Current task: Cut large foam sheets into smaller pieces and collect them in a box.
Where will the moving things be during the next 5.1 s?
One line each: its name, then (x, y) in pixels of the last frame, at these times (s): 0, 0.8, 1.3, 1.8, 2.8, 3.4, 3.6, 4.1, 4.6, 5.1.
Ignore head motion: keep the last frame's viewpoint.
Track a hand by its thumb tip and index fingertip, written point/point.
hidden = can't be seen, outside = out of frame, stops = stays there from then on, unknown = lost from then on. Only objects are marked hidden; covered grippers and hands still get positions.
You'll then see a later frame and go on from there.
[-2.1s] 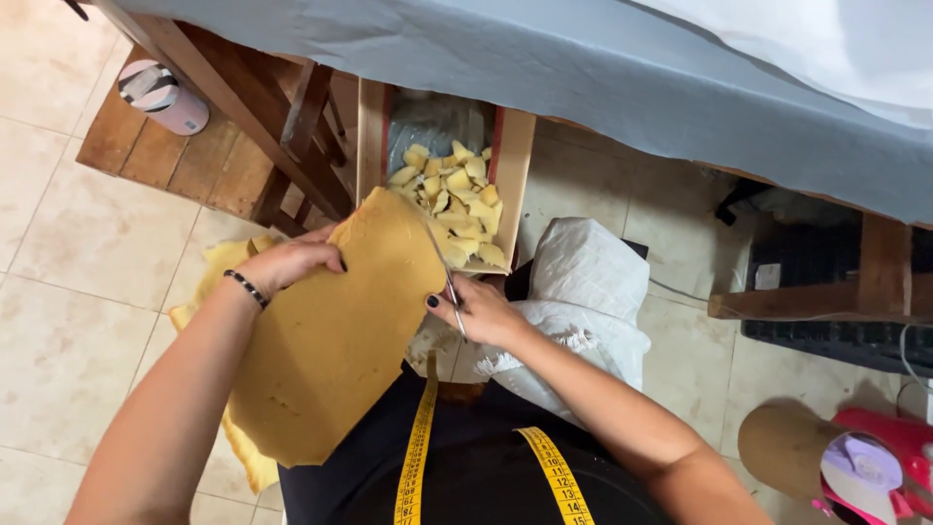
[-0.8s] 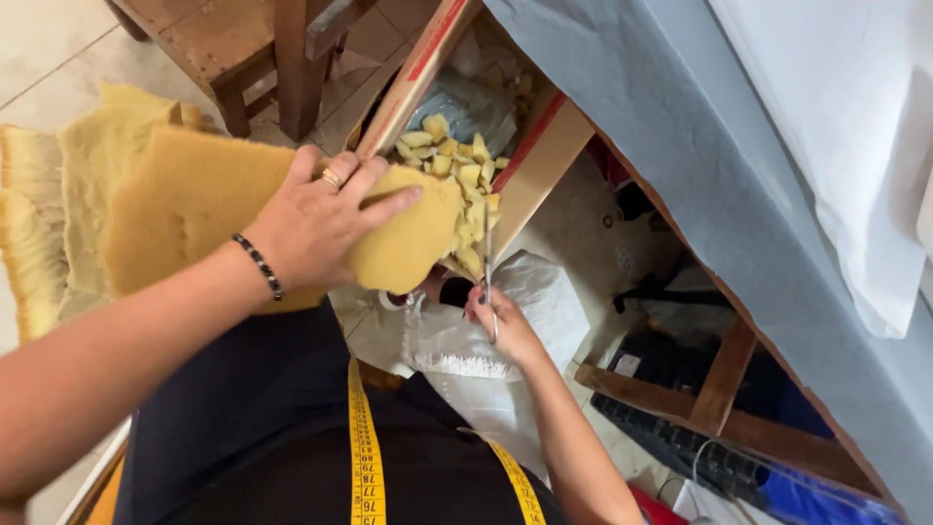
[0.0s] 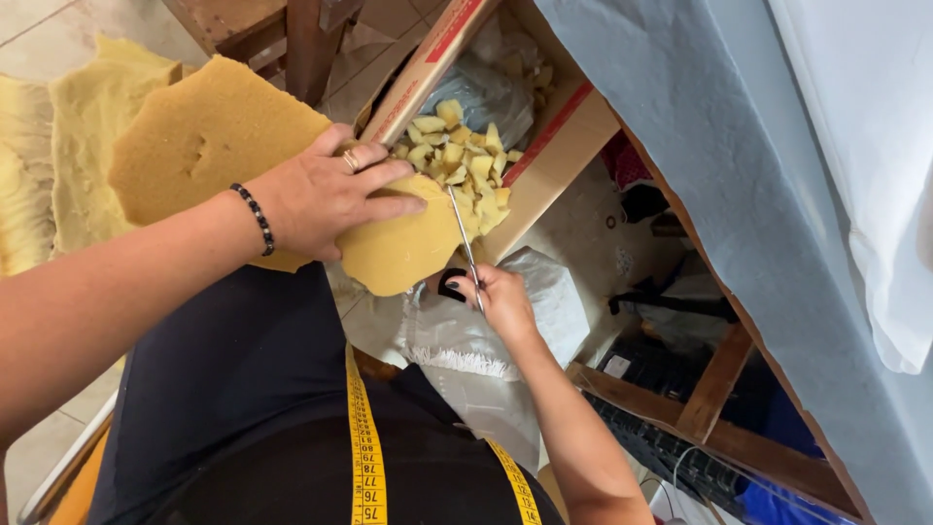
yellow foam sheet: (262, 172) (257, 169) (258, 170) (262, 169) (265, 173) (272, 202) (274, 204) (258, 201) (271, 217) (270, 219)
metal scissors: (469, 255) (460, 262) (455, 270) (455, 275) (458, 257) (433, 270) (435, 267) (455, 265) (439, 261) (441, 262)
left hand: (331, 254)/(413, 204) (316, 261)/(398, 214) (314, 262)/(396, 212) (311, 264)/(399, 212) (294, 255)/(390, 206) (310, 266)/(393, 211) (314, 266)/(397, 207) (313, 261)/(388, 193) (334, 277)/(403, 211) (339, 270)/(397, 197)
right hand: (450, 282)/(467, 294) (444, 293)/(451, 301) (438, 301)/(446, 316) (441, 304)/(446, 318) (446, 286)/(455, 302) (420, 297)/(420, 311) (417, 295)/(418, 313) (436, 297)/(440, 297) (418, 292)/(443, 293) (424, 289)/(432, 303)

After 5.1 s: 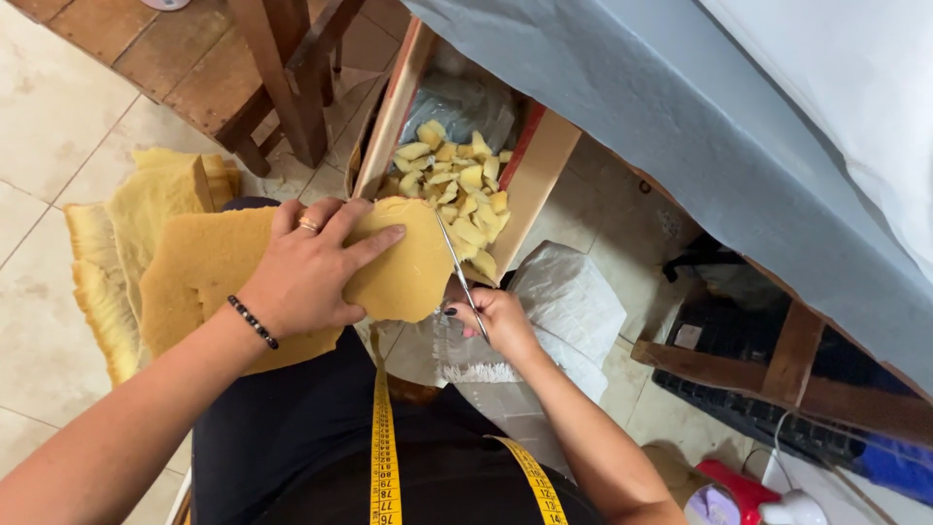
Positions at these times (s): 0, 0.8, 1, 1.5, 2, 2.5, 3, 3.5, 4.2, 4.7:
yellow foam sheet: (284, 280) (277, 277) (286, 287) (289, 285) (298, 282) (287, 273) (315, 289) (313, 285) (303, 362) (336, 378)
metal scissors: (461, 277) (469, 300) (465, 293) (456, 291) (467, 299) (492, 279) (502, 249) (495, 249) (502, 295) (478, 301)
left hand: (359, 311)/(394, 231) (352, 307)/(381, 222) (358, 323)/(397, 242) (357, 315)/(390, 232) (352, 312)/(391, 228) (346, 314)/(381, 224) (407, 247)/(394, 138) (428, 257)/(458, 225) (425, 268)/(401, 244) (433, 278)/(410, 284)
right hand: (449, 307)/(461, 319) (464, 322)/(455, 329) (450, 316)/(454, 326) (442, 316)/(457, 345) (459, 310)/(466, 345) (496, 299)/(448, 315) (434, 284)/(455, 285) (445, 274)/(455, 276) (478, 329)/(485, 294) (461, 328)/(486, 319)

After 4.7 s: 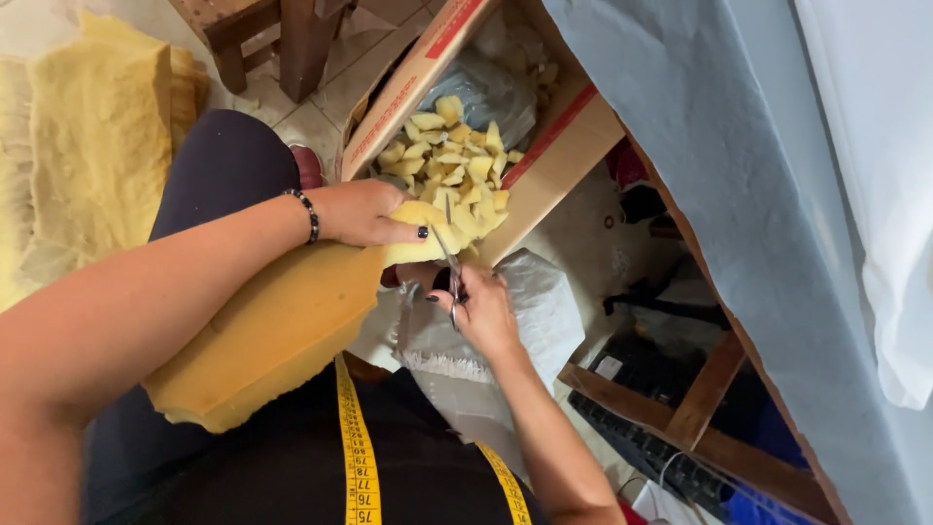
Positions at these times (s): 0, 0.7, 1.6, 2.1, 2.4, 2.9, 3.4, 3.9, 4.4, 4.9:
yellow foam sheet: (292, 314) (295, 322) (291, 313) (290, 331) (289, 331) (271, 309) (393, 103) (295, 106) (296, 133) (325, 126)
metal scissors: (453, 273) (456, 269) (454, 254) (450, 262) (453, 259) (483, 256) (524, 240) (490, 263) (466, 263) (474, 254)
left hand: (421, 238)/(391, 238) (432, 234)/(430, 226) (410, 212)/(414, 194) (418, 241)/(410, 238) (423, 243)/(418, 221) (429, 213)/(429, 161) outside (362, 228)/(362, 190) (371, 246)/(365, 214) (378, 228)/(371, 195)
right hand: (430, 295)/(456, 293) (431, 290)/(454, 293) (427, 290)/(443, 296) (433, 296)/(465, 262) (432, 291)/(453, 299) (463, 286)/(462, 296) (460, 249)/(465, 229) (470, 286)/(451, 276) (443, 284)/(440, 291) (453, 278)/(456, 305)

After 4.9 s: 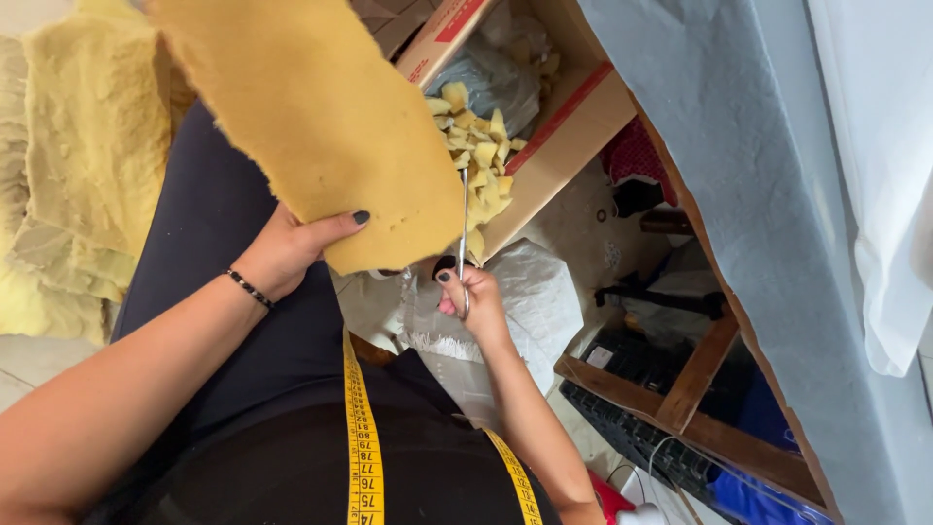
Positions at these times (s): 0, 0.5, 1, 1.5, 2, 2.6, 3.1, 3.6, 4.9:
yellow foam sheet: (313, 117) (256, 107) (273, 127) (292, 130) (302, 133) (242, 122) (362, 164) (320, 148) (282, 140)
metal scissors: (462, 248) (470, 267) (441, 243) (427, 236) (435, 248) (479, 258) (530, 264) (456, 321) (450, 257)
left hand: (366, 219)/(360, 186) (349, 198)/(340, 165) (367, 234)/(355, 195) (364, 227)/(360, 196) (363, 212)/(359, 188) (307, 212)/(310, 174) (338, 250)/(329, 242) (347, 235)/(334, 185) (313, 216)/(304, 165)
right hand: (441, 271)/(444, 298) (450, 284)/(443, 277) (417, 255)/(414, 271) (412, 248)/(403, 275) (415, 260)/(419, 291) (475, 276)/(436, 273) (445, 275)/(476, 241) (387, 335)/(412, 285) (431, 280)/(432, 293)

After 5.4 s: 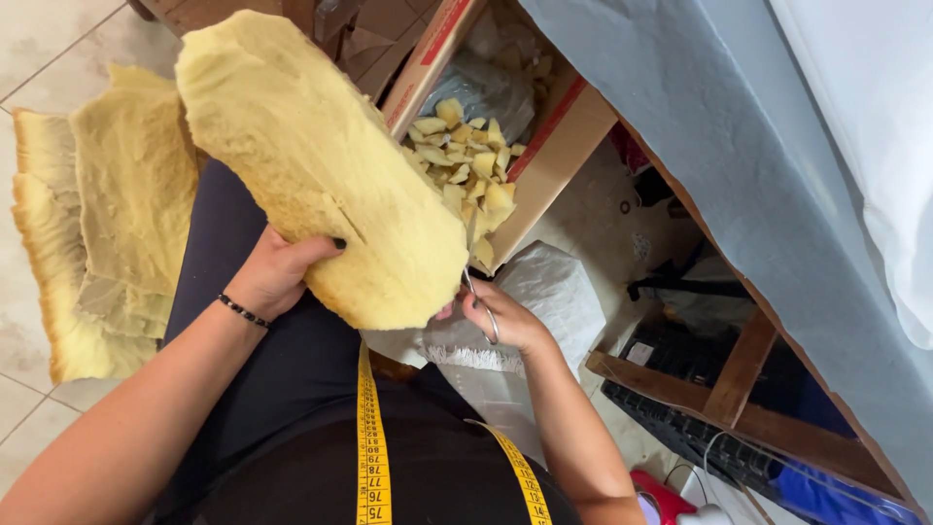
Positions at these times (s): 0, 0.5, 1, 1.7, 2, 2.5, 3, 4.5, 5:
yellow foam sheet: (321, 172) (318, 164) (326, 166) (324, 173) (321, 172) (322, 170) (306, 157) (264, 217) (293, 290)
metal scissors: (472, 292) (462, 274) (469, 275) (468, 279) (468, 276) (462, 262) (476, 277) (493, 244) (491, 240)
left hand: (343, 248)/(338, 198) (338, 237)/(331, 192) (350, 246)/(345, 198) (349, 251)/(348, 200) (347, 249)/(345, 201) (341, 243)/(338, 197) (339, 230)/(328, 186) (357, 319)/(368, 324) (432, 273)/(399, 172)
right hand: (462, 297)/(443, 311) (448, 286)/(457, 311) (448, 305)/(467, 291) (445, 297)/(465, 296) (445, 287)/(464, 288) (442, 287)/(450, 305) (462, 304)/(460, 286) (450, 258)/(461, 221) (431, 273)/(442, 222)

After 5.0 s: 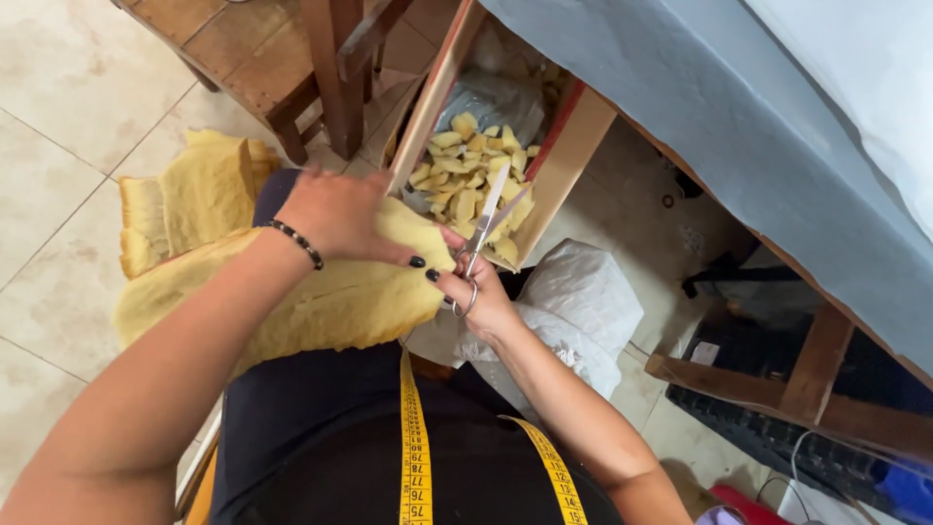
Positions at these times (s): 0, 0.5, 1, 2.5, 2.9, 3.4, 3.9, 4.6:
yellow foam sheet: (299, 296) (276, 294) (276, 244) (301, 254) stops
metal scissors: (481, 236) (476, 249) (469, 272) (464, 258) (463, 261) (457, 254) (465, 261) (465, 262)
left hand: (419, 270)/(386, 182) (404, 276)/(416, 241) (395, 233)/(415, 195) (411, 252)/(420, 193) (406, 258)/(434, 222) (405, 254)/(412, 201) (404, 259)/(419, 211) (405, 259)/(422, 207)
right hand: (425, 272)/(434, 224) (430, 265)/(436, 262) (452, 303)/(456, 289) (446, 280)/(459, 298) (448, 289)/(462, 286) (443, 276)/(455, 294) (455, 293)/(465, 287) (449, 294)/(468, 290)

